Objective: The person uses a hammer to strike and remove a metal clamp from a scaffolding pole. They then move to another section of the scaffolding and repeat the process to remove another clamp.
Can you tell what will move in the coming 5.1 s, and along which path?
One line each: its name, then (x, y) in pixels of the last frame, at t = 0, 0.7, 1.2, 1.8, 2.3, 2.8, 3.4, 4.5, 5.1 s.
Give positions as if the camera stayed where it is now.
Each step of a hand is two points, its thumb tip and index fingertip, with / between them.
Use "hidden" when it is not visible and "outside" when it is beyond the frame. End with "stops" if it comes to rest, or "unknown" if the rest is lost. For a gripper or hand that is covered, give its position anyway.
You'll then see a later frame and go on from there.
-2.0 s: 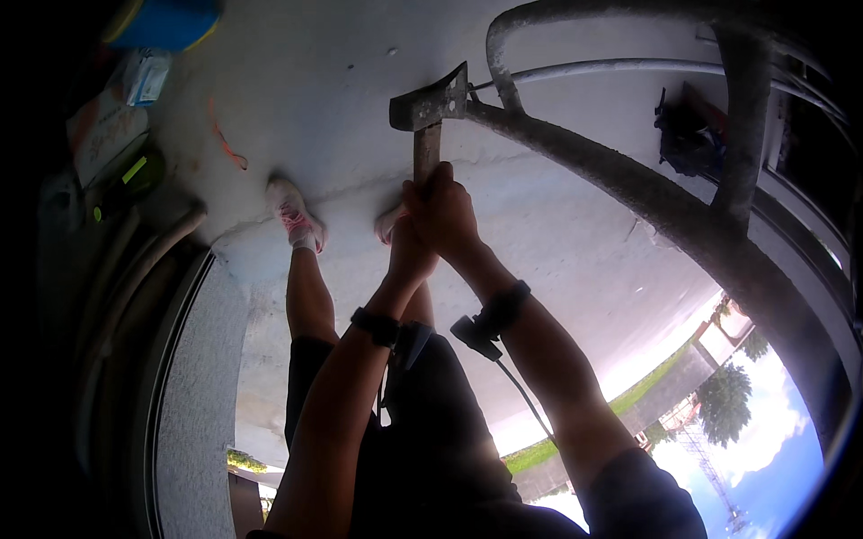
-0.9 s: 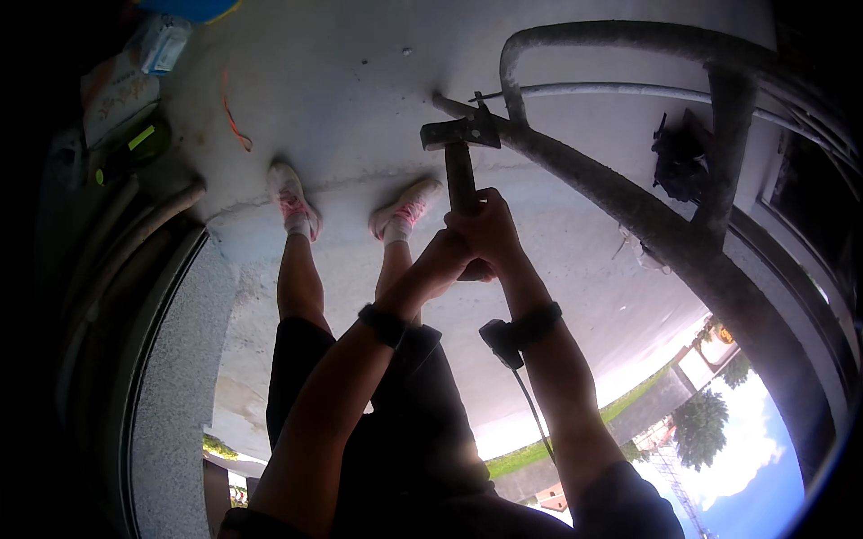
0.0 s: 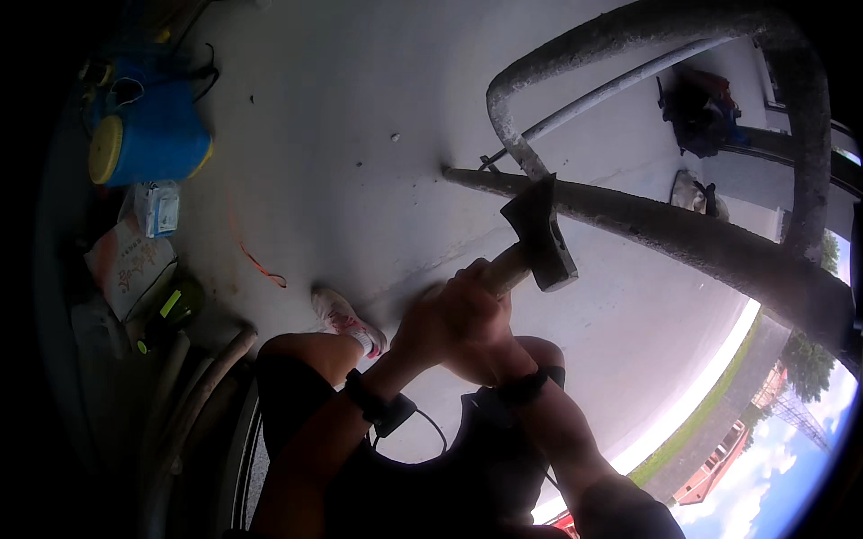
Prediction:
hatchet-style hammer with wooden handle: (523, 253) (500, 230) (468, 176) (473, 192) (469, 182) (493, 154) (489, 148) (508, 167) (517, 149)
left hand: (471, 321)/(460, 302) (461, 261)/(464, 239) (437, 232)/(437, 211) (451, 237)/(454, 219) (454, 250)/(470, 226) (474, 247)/(486, 221) (464, 238)/(476, 210) (481, 247)/(488, 213) (486, 231)/(484, 228)
right hand: (460, 280)/(465, 280) (449, 242)/(455, 243) (425, 204)/(434, 206) (442, 212)/(448, 206) (451, 220)/(473, 213) (478, 213)/(496, 211) (469, 209)/(491, 212) (479, 211)/(488, 207) (480, 191)/(487, 196)

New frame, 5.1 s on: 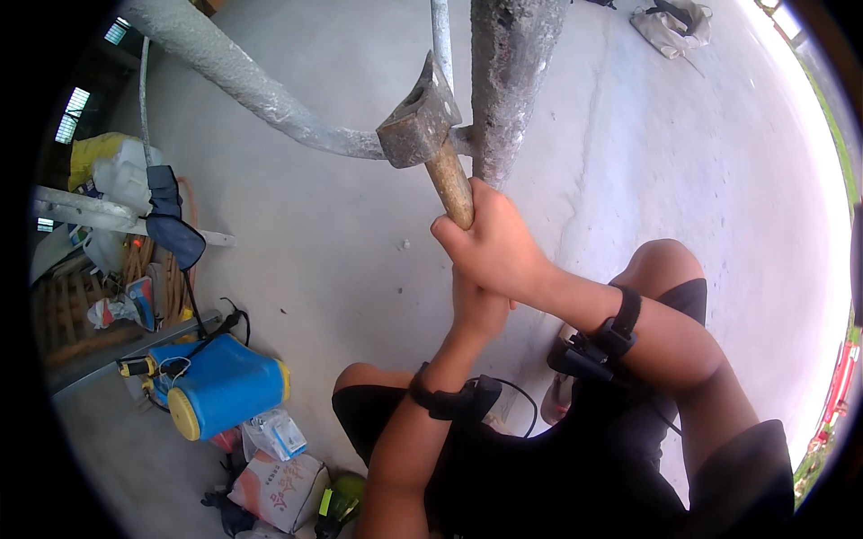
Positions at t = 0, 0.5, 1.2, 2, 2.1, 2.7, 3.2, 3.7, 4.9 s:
hatchet-style hammer with wooden handle: (438, 152) (435, 185) (441, 182) (447, 182) (447, 189) (431, 199) (433, 181) (432, 178) (464, 219)
left hand: (504, 249)/(509, 246) (514, 274)/(501, 244) (524, 273)/(501, 230) unknown
right hand: (444, 222)/(464, 218) (448, 249)/(470, 232) (454, 251)/(473, 227) (455, 254)/(469, 229) (455, 254)/(470, 231) (444, 266)/(464, 245) (451, 250)/(470, 233) (437, 248)/(463, 236) (461, 290)/(487, 272)

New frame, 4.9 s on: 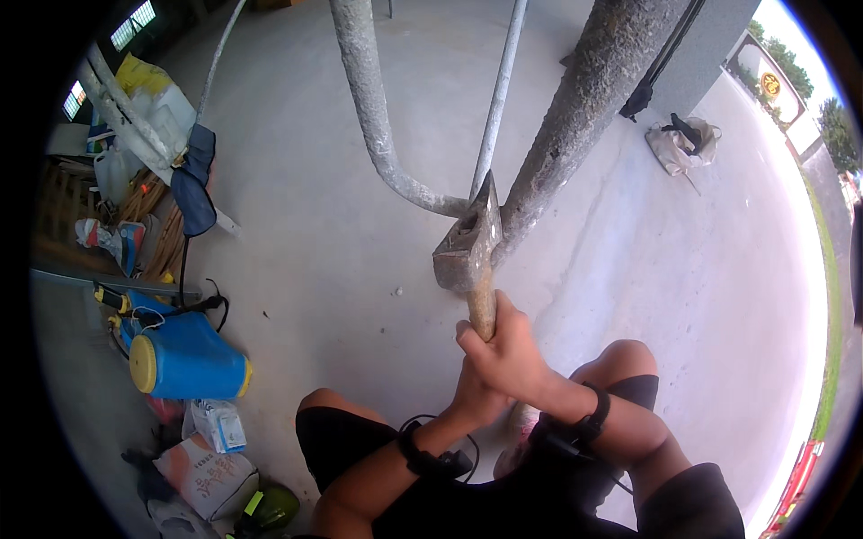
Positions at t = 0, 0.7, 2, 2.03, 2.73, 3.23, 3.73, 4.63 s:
hatchet-style hammer with wooden handle: (476, 274) (489, 264) (699, 271) (705, 266) (690, 147) (750, 103) (725, 145) (594, 169)
left hand: (516, 366)/(516, 353) (512, 372)/(508, 380) (384, 132)/(351, 94) (382, 113)/(343, 74) (389, 69)/(369, 50) (385, 69)/(367, 50) (385, 68)/(368, 51) (370, 87)/(356, 66)
right hand: (463, 325)/(483, 318) (466, 330)/(473, 320) (658, 268)/(662, 251) (668, 267)/(672, 247) (655, 170)/(676, 178) (698, 128)/(704, 95) (687, 169)/(702, 136) (597, 209)/(624, 206)

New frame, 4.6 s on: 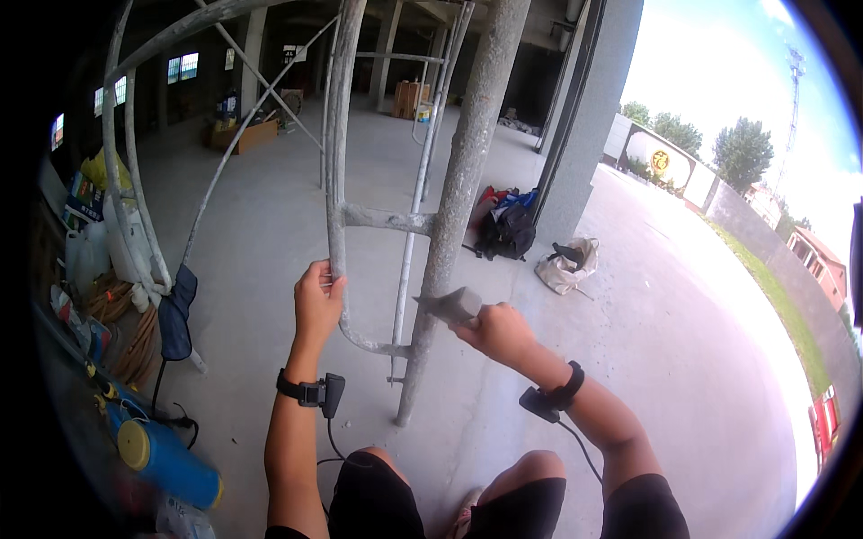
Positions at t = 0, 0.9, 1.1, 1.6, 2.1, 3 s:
hatchet-style hammer with wooden handle: (456, 313) (436, 384) (434, 381) (622, 324) (684, 148) outside
left hand: (342, 280)/(334, 267) (335, 283)/(324, 271) (339, 291)/(328, 278) (342, 346)/(335, 348) (612, 38)/(580, 58) outside
right hand: (460, 332)/(478, 327) (431, 400)/(450, 405) (435, 396)/(455, 402) (622, 341)/(628, 351) (680, 145)/(674, 158) outside

